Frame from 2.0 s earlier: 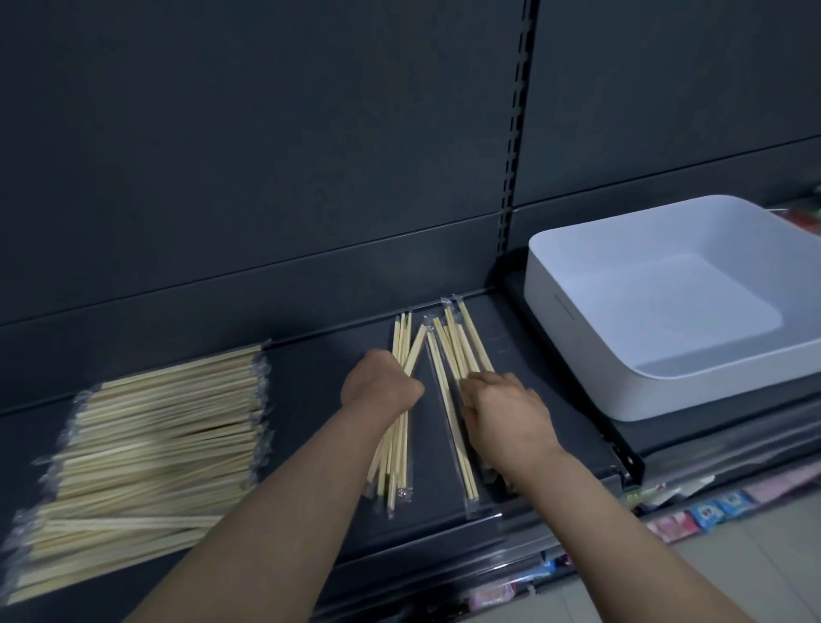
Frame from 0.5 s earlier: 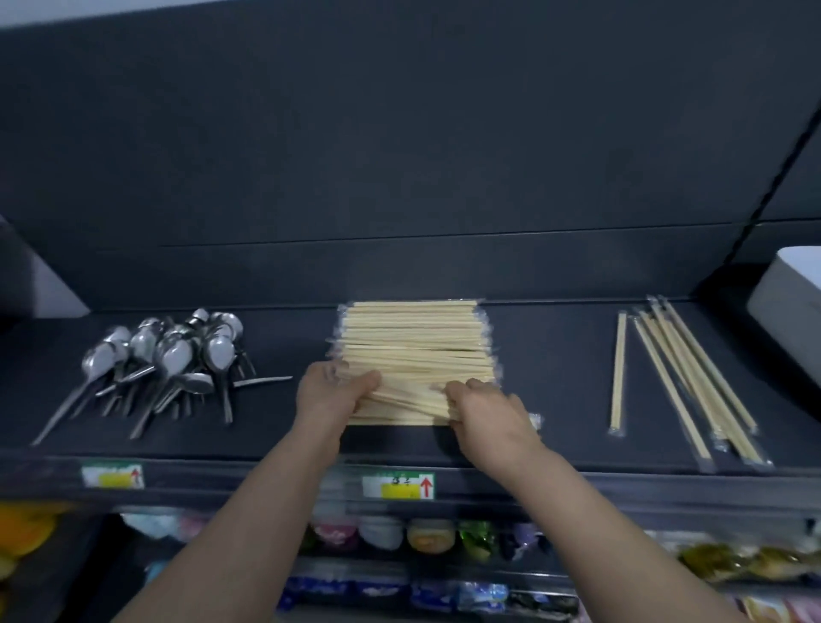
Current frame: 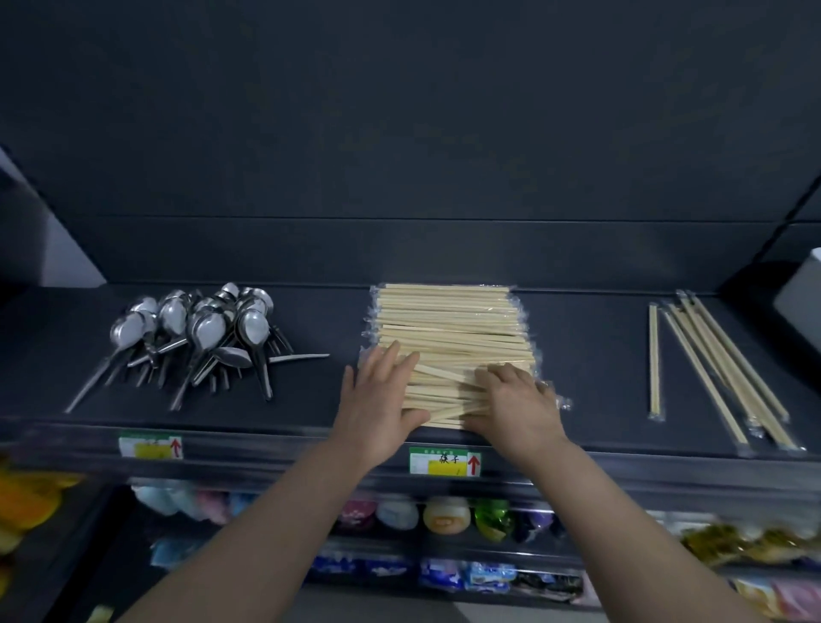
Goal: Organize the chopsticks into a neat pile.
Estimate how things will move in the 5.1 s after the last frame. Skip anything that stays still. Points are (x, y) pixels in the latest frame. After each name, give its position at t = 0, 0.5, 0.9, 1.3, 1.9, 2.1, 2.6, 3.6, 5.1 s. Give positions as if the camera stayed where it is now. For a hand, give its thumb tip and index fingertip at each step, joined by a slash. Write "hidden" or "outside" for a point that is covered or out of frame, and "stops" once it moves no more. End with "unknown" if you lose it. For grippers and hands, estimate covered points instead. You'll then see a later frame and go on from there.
bundle of wrapped chopsticks: (449, 392) (447, 400) (447, 392) (464, 383) hidden hidden hidden hidden hidden
bundle of wrapped chopsticks: (731, 372) (731, 372) (731, 372) (731, 372) (716, 366) (697, 370) (673, 372) (678, 249) (442, 395)
left hand: (430, 407)/(414, 345) (417, 410)/(401, 357) (421, 399)/(404, 352) (461, 377)/(447, 341) (665, 368)/(648, 345) (685, 351)/(659, 331) (695, 353)/(678, 337) (721, 248)/(707, 232) (382, 369)/(395, 361)
right hand: (463, 413)/(472, 364) (479, 408)/(481, 368) (479, 404)/(482, 358) (504, 393)/(506, 348) (732, 371)/(743, 344) (738, 371)/(734, 331) (760, 367)/(729, 346) (670, 336)/(676, 295) (472, 416)/(472, 359)

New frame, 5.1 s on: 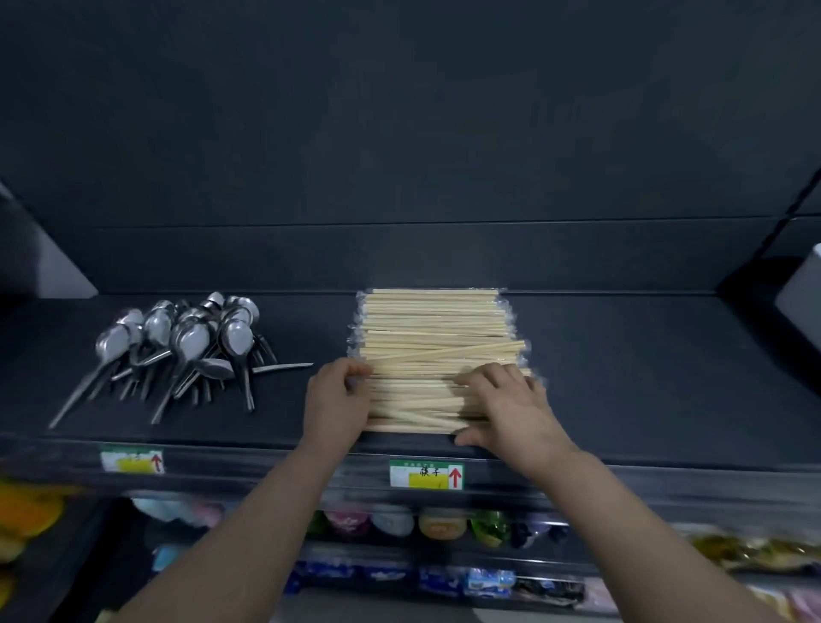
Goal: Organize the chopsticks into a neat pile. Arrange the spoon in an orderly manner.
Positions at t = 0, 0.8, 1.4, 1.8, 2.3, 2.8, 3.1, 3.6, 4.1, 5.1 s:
pile of metal spoons: (182, 349) (182, 349) (182, 349) (182, 349) (182, 349) (182, 349) (182, 349) (178, 346) (177, 346) (229, 336)
left hand: (362, 380)/(373, 371) (423, 382)/(398, 341) (419, 366)/(386, 330) (420, 363)/(399, 336) (394, 350)/(371, 324) (398, 340)/(373, 319) (312, 327)/(319, 312) (148, 348)/(124, 321) (133, 347)/(118, 321) (189, 346)/(187, 345)
right hand: (452, 428)/(453, 368) (458, 367)/(485, 329) (460, 377)/(476, 341) (451, 365)/(470, 340) (450, 379)/(462, 340) (445, 350)/(447, 333) (355, 351)/(343, 335) (175, 376)/(218, 310) (161, 361)/(210, 317) (222, 349)/(237, 329)

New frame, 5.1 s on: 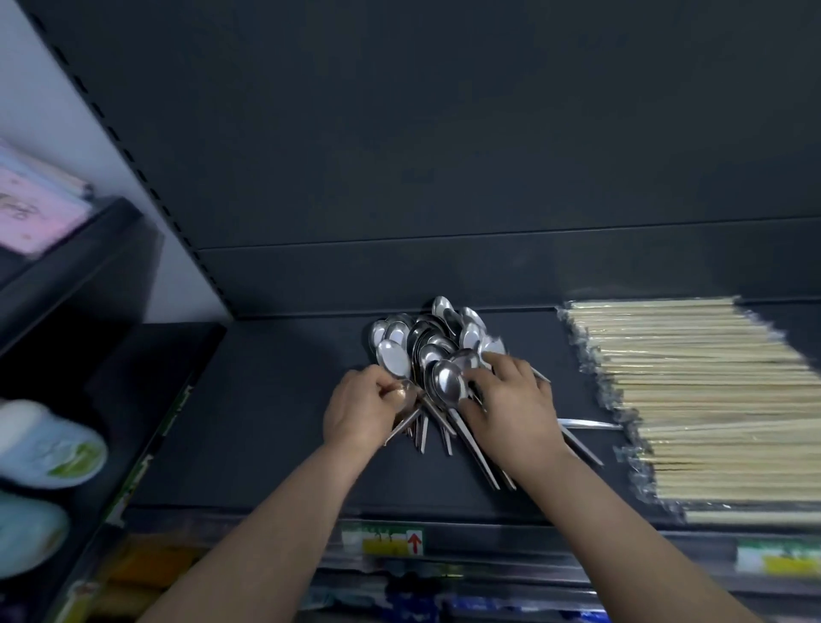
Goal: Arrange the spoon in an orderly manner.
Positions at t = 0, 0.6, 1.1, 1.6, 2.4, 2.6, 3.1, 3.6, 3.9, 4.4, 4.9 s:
small stack of metal spoons: hidden hidden (478, 389) (496, 388) (311, 381) (297, 384) (292, 370) stops
small stack of metal spoons: hidden hidden hidden hidden hidden hidden hidden hidden (502, 377) (533, 400) (544, 402)
left hand: (399, 387)/(398, 387) (449, 365)/(437, 357) (443, 349)/(436, 355) (437, 376)/(422, 391) (272, 361)/(270, 370) (254, 381)/(252, 382) (254, 362)/(247, 342) (358, 371)/(366, 364) (430, 371)/(433, 363) (513, 395)/(482, 399) (508, 339)/(499, 335)
right hand: (463, 394)/(463, 366) (490, 390)/(479, 379) (466, 393)/(474, 368) (497, 387)/(498, 373) (321, 394)/(314, 398) (320, 386)/(308, 380) (317, 372)/(309, 356) (418, 404)/(407, 393) (507, 415)/(492, 387) (552, 408)/(540, 391) (550, 413)/(546, 388)

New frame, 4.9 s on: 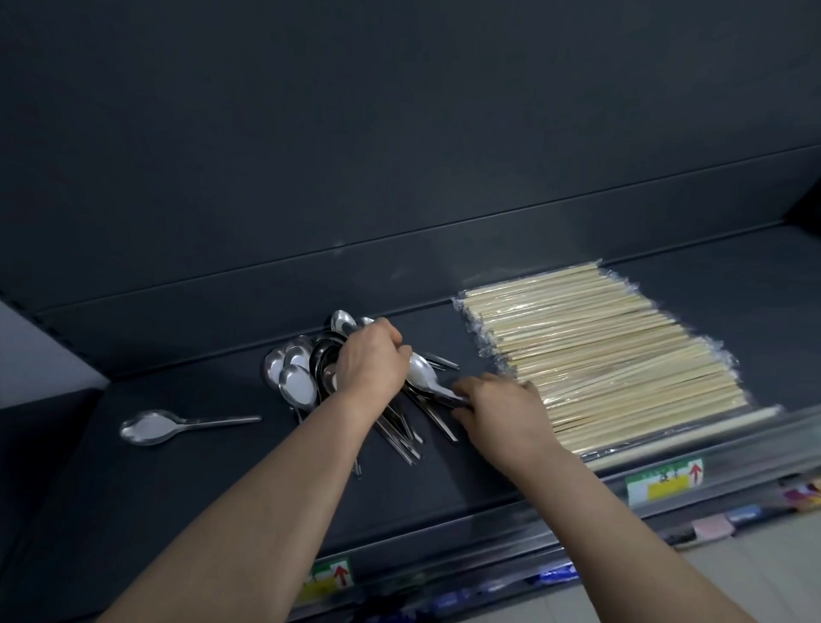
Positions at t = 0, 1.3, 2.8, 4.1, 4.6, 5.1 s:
small stack of metal spoons: (449, 394) (444, 401) (188, 435) stops
left hand: (406, 341)/(398, 338) (416, 351)/(411, 353) (126, 437)/(124, 434) (338, 370)/(333, 358) (281, 347)/(275, 343) (289, 364)/(288, 370)
right hand: (454, 404)/(449, 381) (466, 418)/(451, 395) (235, 430)/(223, 421) (377, 409)/(377, 400) (378, 387)/(371, 378) (370, 399)/(357, 384)

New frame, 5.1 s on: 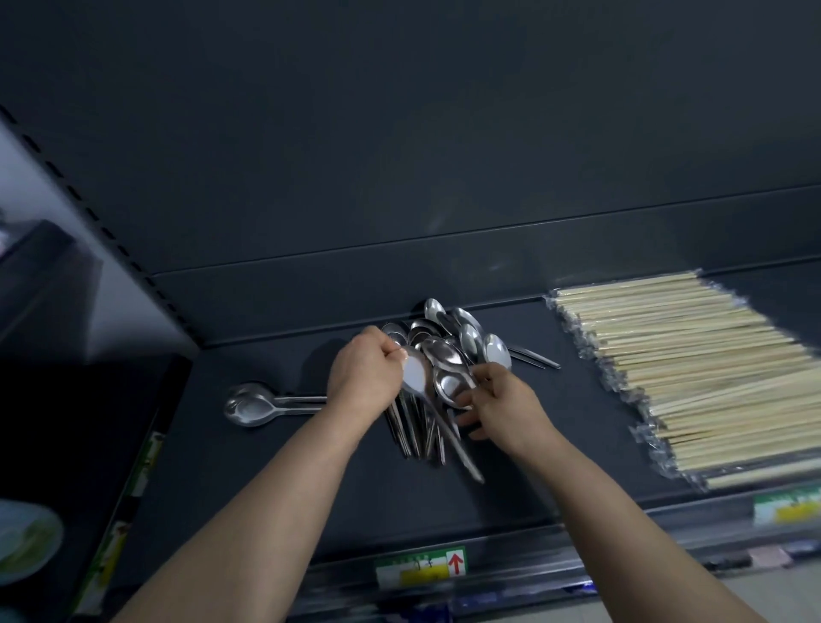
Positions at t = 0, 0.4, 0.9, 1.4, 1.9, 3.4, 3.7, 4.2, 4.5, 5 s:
small stack of metal spoons: (470, 378) (522, 380) (506, 393) (415, 394) (278, 426) (296, 413) stops
small stack of metal spoons: hidden hidden hidden hidden hidden (512, 376) (526, 388) (519, 367) (528, 368) (531, 387)
left hand: (395, 347)/(395, 353) (447, 361)/(431, 347) (462, 355)/(456, 358) (372, 368)/(372, 371) (240, 414)/(235, 419) (475, 344)/(454, 329) (485, 345)/(475, 328) (479, 323)/(484, 326) (447, 347)/(436, 326) (471, 357)/(451, 339)
right hand: (480, 390)/(464, 373) (517, 373)/(513, 372) (510, 381)/(494, 384) (431, 399)/(417, 407) (338, 419)/(313, 408) (546, 377)/(528, 363) (536, 384)/(525, 379) (511, 364)/(502, 366) (529, 370)/(521, 376) (536, 390)/(524, 393)

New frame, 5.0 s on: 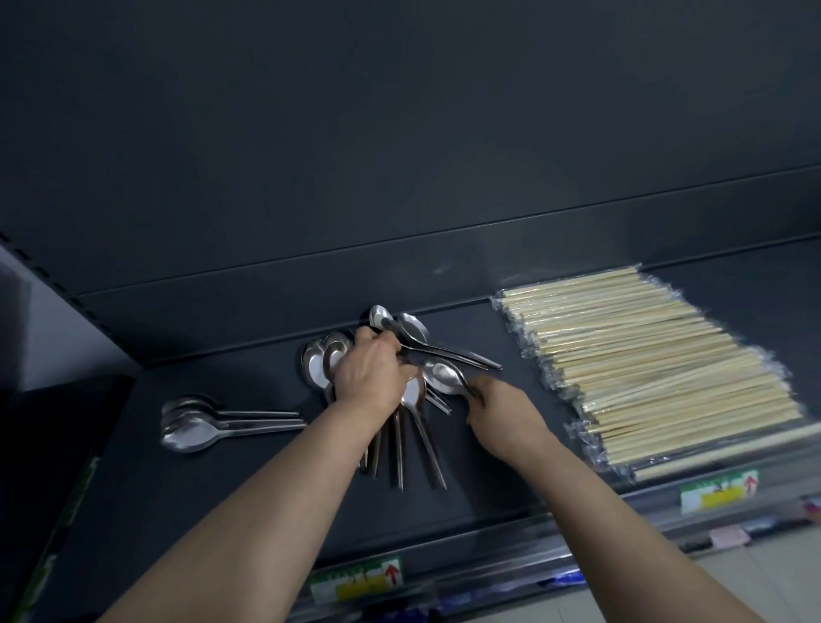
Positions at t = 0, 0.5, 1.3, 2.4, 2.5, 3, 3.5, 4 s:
small stack of metal spoons: (470, 390) (472, 386) (271, 426) (256, 437) (250, 437) (225, 438) stops
small stack of metal spoons: hidden hidden hidden hidden hidden (400, 407) (399, 386) (426, 387)
left hand: (413, 363)/(395, 346) (411, 350)/(413, 350) (219, 400)/(223, 403) (227, 407)/(226, 399) (263, 401)/(263, 393) (386, 373)/(360, 351) (366, 353)/(372, 368) (351, 346)/(339, 338)
right hand: (475, 393)/(465, 397) (473, 394)/(458, 393) (262, 442)/(251, 451) (325, 450)/(306, 439) (351, 437)/(336, 428) (408, 418)/(398, 405) (389, 391)/(383, 381) (430, 396)/(416, 387)

